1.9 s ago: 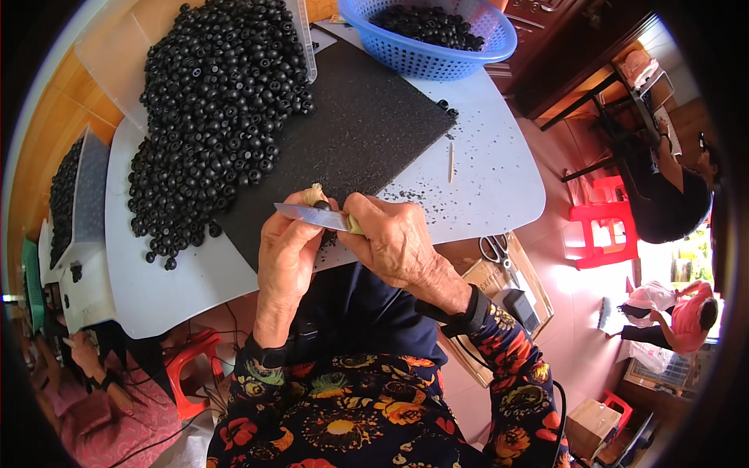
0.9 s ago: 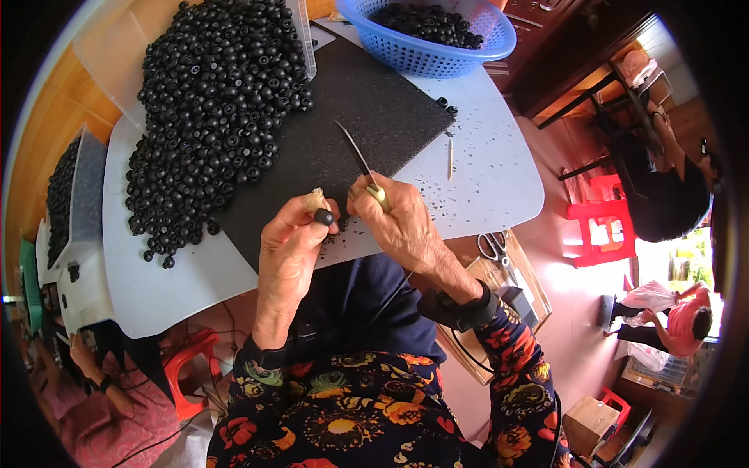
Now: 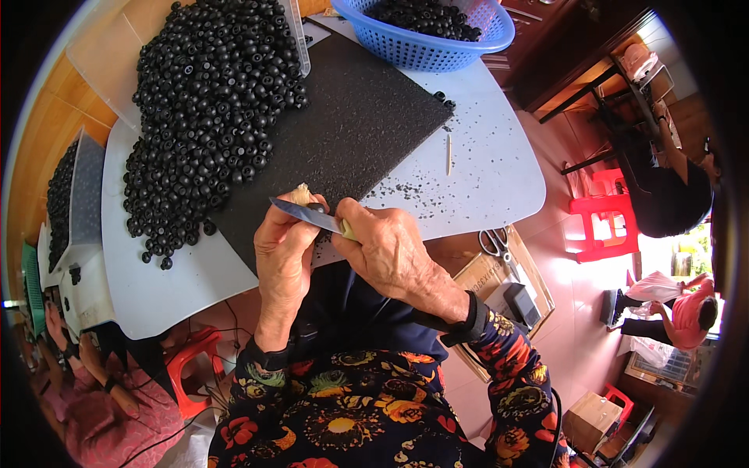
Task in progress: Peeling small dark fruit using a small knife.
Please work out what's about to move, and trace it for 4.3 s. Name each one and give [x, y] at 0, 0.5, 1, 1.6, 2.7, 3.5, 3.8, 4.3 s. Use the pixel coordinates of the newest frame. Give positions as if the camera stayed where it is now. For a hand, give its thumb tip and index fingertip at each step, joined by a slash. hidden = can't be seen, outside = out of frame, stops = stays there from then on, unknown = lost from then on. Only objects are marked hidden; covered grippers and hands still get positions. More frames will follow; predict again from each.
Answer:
small knife with pale green handle: [324, 220] [323, 220] [363, 176] [364, 164] [297, 117] [367, 167] [362, 168] [373, 165]
small round dark fruit: hidden hidden hidden hidden [311, 134] [324, 198] stops
left hand: [312, 219]/[310, 199] [311, 220]/[312, 196] [312, 232]/[314, 208] [317, 223]/[317, 198] [299, 196]/[304, 175] [329, 208]/[323, 184] [337, 209]/[330, 184] [328, 206]/[327, 190]
right hand: [339, 237]/[352, 224] [335, 234]/[353, 226] [341, 206]/[349, 210] [339, 195]/[337, 201] [312, 140]/[315, 122] [343, 197]/[342, 197] [330, 193]/[337, 201] [347, 188]/[345, 196]

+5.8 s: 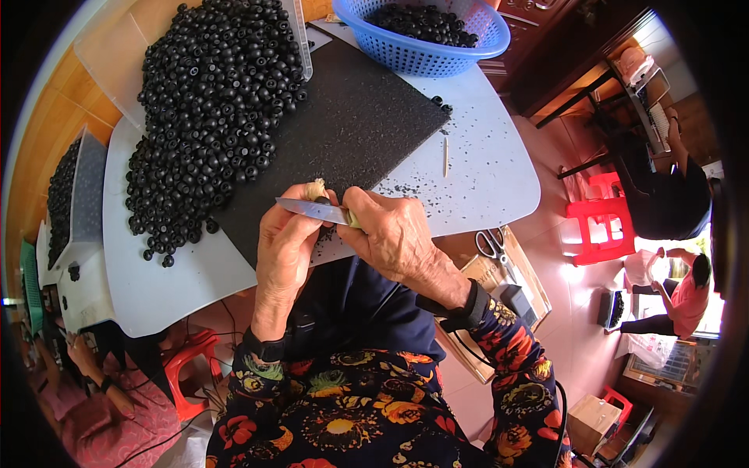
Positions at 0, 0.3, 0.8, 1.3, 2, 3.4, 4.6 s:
small knife with pale green handle: [331, 214] [351, 179] [363, 171] [332, 211] [334, 210] [342, 169] [322, 139]
small round dark fruit: [323, 202] [331, 233] [325, 213] [313, 205] [313, 205] hidden hidden
left hand: [315, 212]/[324, 189] [324, 239]/[339, 221] [321, 222]/[329, 202] [318, 211]/[311, 191] [316, 212]/[310, 193] [291, 205]/[295, 179] [275, 201]/[279, 176]
right hand: [343, 228]/[357, 214] [357, 193]/[372, 191] [347, 190]/[350, 209] [339, 226]/[357, 225] [340, 226]/[356, 226] [324, 193]/[326, 201] [326, 168]/[314, 168]

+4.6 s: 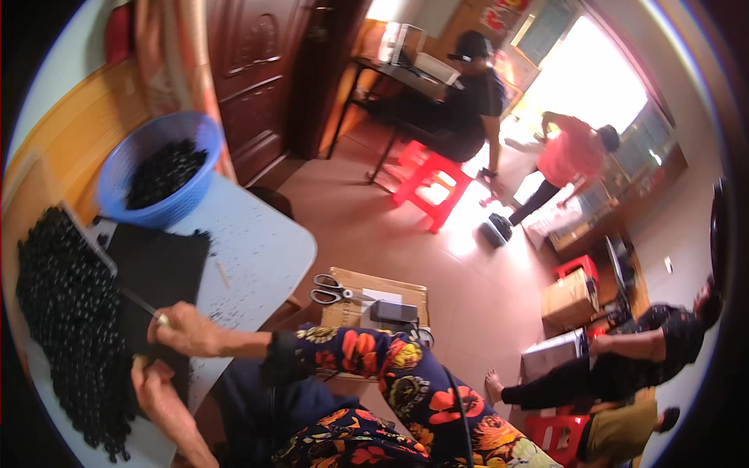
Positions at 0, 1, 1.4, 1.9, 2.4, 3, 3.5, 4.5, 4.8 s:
small knife with pale green handle: [150, 310] [123, 272] [141, 281] [160, 344] [180, 317] [180, 319] [181, 360] [181, 313] [182, 324]
small round dark fruit: hidden hidden [148, 296] [165, 351] [174, 350] [169, 355] [168, 356] [175, 367] [177, 360]
left hand: [152, 369]/[145, 350] [181, 362]/[174, 347] [170, 360]/[166, 346] [159, 354]/[161, 344] [178, 355]/[174, 342] [171, 359]/[167, 344] [166, 363]/[161, 346] [178, 375]/[174, 358] [178, 367]/[171, 350]
right hand: [163, 330]/[159, 333] [133, 280]/[129, 270] [153, 303]/[146, 290] [176, 356]/[165, 343] [177, 345]/[184, 351] [176, 344]/[185, 352] [191, 365]/[194, 353] [183, 328]/[195, 330] [175, 348]/[190, 357]

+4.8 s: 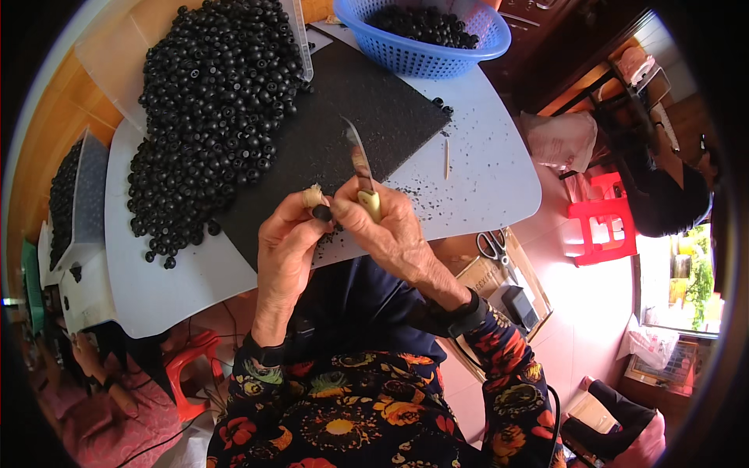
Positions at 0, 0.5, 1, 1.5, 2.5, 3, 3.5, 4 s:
small knife with pale green handle: [364, 179] [351, 204] [334, 164] [340, 73] [346, 161] [368, 168] [358, 197] [329, 215]
small round dark fruit: hidden hidden hidden hidden [308, 187] [319, 198] [318, 202] [321, 205]
left hand: [317, 221]/[323, 198] [313, 217]/[322, 193] [325, 213]/[321, 181] [317, 205]/[318, 182] [301, 194]/[298, 178] [318, 206]/[318, 184] [317, 210]/[322, 193] [316, 215]/[318, 191]
right hand: [337, 200]/[344, 218] [346, 214]/[354, 213] [324, 188]/[328, 185] [332, 84]/[331, 73] [314, 205]/[313, 182] [329, 199]/[328, 194] [357, 207]/[364, 209] [340, 229]/[359, 222]

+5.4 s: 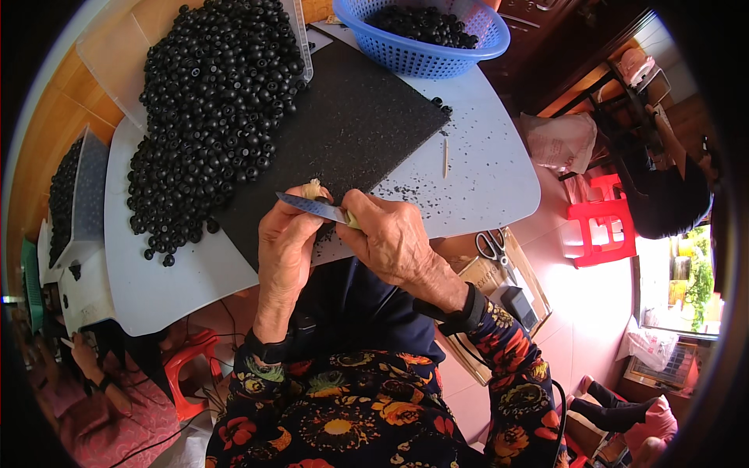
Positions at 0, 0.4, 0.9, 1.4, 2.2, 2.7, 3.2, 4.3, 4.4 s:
small knife with pale green handle: [329, 212] [328, 213] [364, 166] [358, 178] [384, 133] [326, 86] [318, 108] [327, 215] [326, 215]
small round dark fruit: [322, 201] [323, 203] [322, 227] [325, 211] hidden hidden hidden hidden hidden
small round dark fruit: hidden hidden hidden hidden hidden hidden [311, 123] [310, 200] [311, 200]
left hand: [314, 212]/[319, 192] [314, 213]/[322, 193] [320, 236]/[327, 218] [327, 219]/[332, 195] [337, 213]/[331, 186] [310, 207]/[312, 189] [311, 205]/[309, 183] [306, 206]/[312, 190] [307, 207]/[313, 190]
right hand: [339, 228]/[357, 215] [338, 226]/[357, 216] [369, 180]/[376, 183] [333, 203]/[341, 215] [364, 157]/[360, 163] [322, 98]/[321, 86] [317, 130]/[325, 121] [337, 230]/[355, 220] [337, 229]/[354, 220]

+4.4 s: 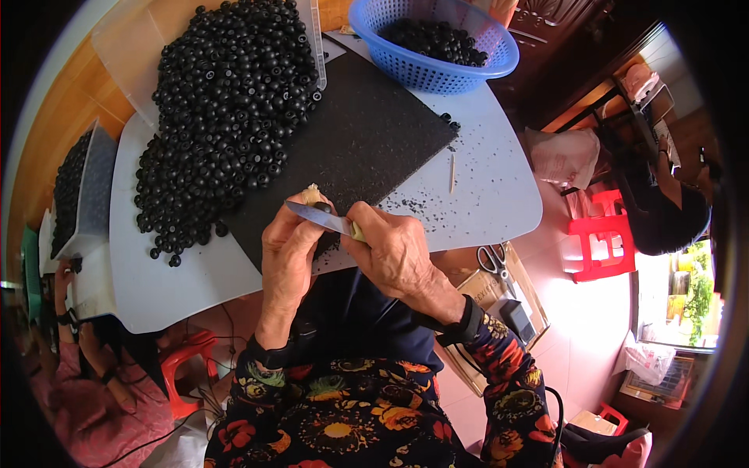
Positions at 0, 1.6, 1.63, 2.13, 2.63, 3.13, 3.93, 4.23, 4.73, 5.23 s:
small knife with pale green handle: [335, 223] [386, 176] [386, 175] [368, 177] [369, 172] [375, 174] [377, 174] [364, 175] [468, 29] [276, 156]
small round dark fruit: [321, 208] [331, 225] [332, 226] [341, 213] [343, 206] [344, 208] [342, 211] [337, 209] hidden hidden
left hand: [317, 216]/[322, 199] [329, 236]/[336, 216] [331, 235]/[338, 216] [334, 221]/[343, 199] [338, 214]/[346, 198] [343, 217]/[348, 198] [342, 219]/[345, 196] [341, 222]/[341, 197] [307, 213]/[316, 202] [304, 209]/[312, 200]
right hand: [344, 238]/[362, 230] [367, 193]/[375, 202] [364, 195]/[371, 204] [354, 198]/[357, 220] [354, 195]/[352, 208] [354, 196]/[351, 212] [348, 207]/[350, 208] [342, 209]/[346, 208] [434, 34]/[444, 38] [294, 165]/[288, 151]

